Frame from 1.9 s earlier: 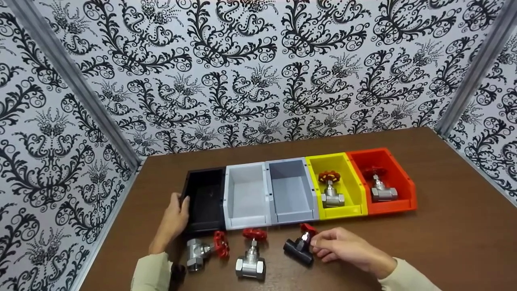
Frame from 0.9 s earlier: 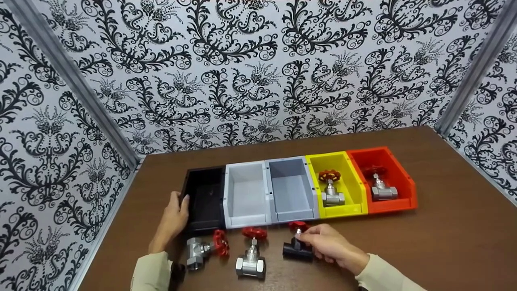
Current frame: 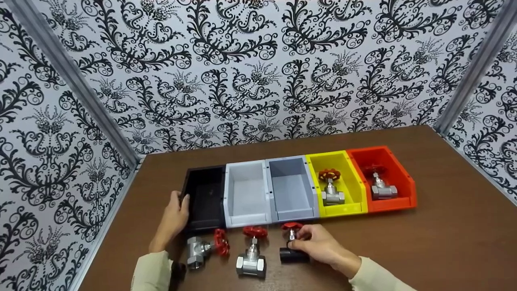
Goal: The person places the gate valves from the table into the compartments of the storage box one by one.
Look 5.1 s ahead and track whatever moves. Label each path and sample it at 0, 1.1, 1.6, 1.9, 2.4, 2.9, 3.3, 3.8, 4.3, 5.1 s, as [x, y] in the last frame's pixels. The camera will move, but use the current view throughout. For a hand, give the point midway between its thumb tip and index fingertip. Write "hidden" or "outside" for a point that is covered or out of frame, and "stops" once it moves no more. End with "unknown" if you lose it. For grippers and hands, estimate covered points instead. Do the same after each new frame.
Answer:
black valve with red handwheel: [292, 246] [300, 241] [301, 236] [300, 230] [298, 218] [295, 207] [293, 203] [291, 199] [290, 196] [286, 190]
right hand: [294, 247] [298, 238] [299, 233] [299, 227] [297, 214] [295, 205] [293, 202] [292, 198] [290, 194] [287, 189]

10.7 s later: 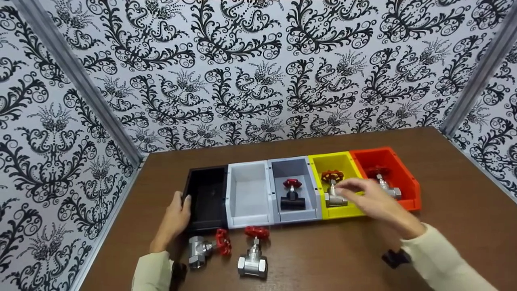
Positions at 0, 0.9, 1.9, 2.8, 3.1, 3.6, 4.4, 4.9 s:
left hand: [190, 201] [190, 201] [190, 200] [189, 202] [191, 204] [218, 215] [248, 242] [253, 244]
right hand: [337, 191] [416, 166] [404, 173] stops

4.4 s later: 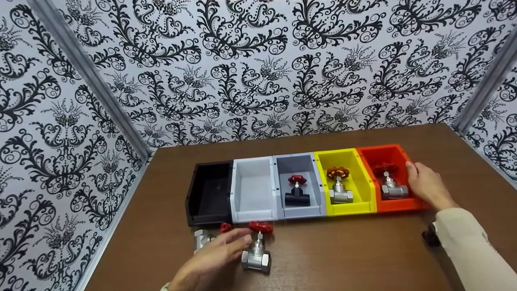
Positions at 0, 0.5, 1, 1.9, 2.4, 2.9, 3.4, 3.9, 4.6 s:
silver valve with red handwheel: [258, 248] [258, 248] [258, 249] [256, 250] [257, 254] [254, 248] [252, 234] [251, 219] [249, 199]
left hand: [252, 236] [256, 239] [263, 241] [258, 240] [264, 247] [262, 240] [256, 226] [255, 212] [254, 195]

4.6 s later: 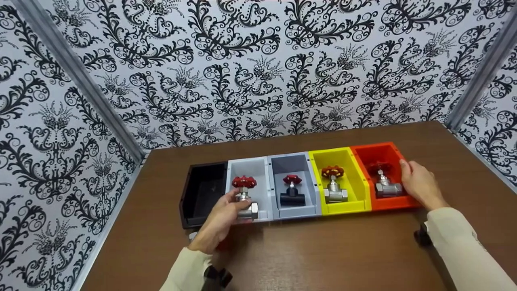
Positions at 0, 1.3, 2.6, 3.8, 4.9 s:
silver valve with red handwheel: [244, 200] [250, 188] [254, 190] stops
left hand: [249, 196] [255, 186] stops

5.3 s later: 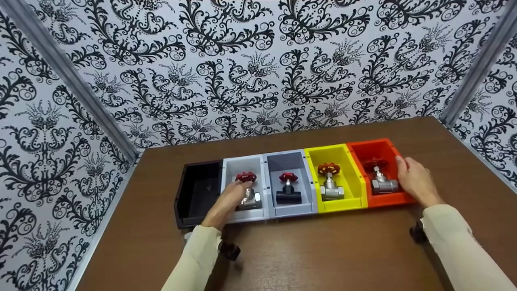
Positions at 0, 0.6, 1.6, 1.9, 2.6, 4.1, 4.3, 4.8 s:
silver valve with red handwheel: [191, 238] [191, 238] [191, 238] [191, 238] [191, 238] [196, 248] stops
left hand: [252, 184] [249, 184] [242, 190] [231, 197] [201, 211] [196, 234] [198, 237] [198, 241]

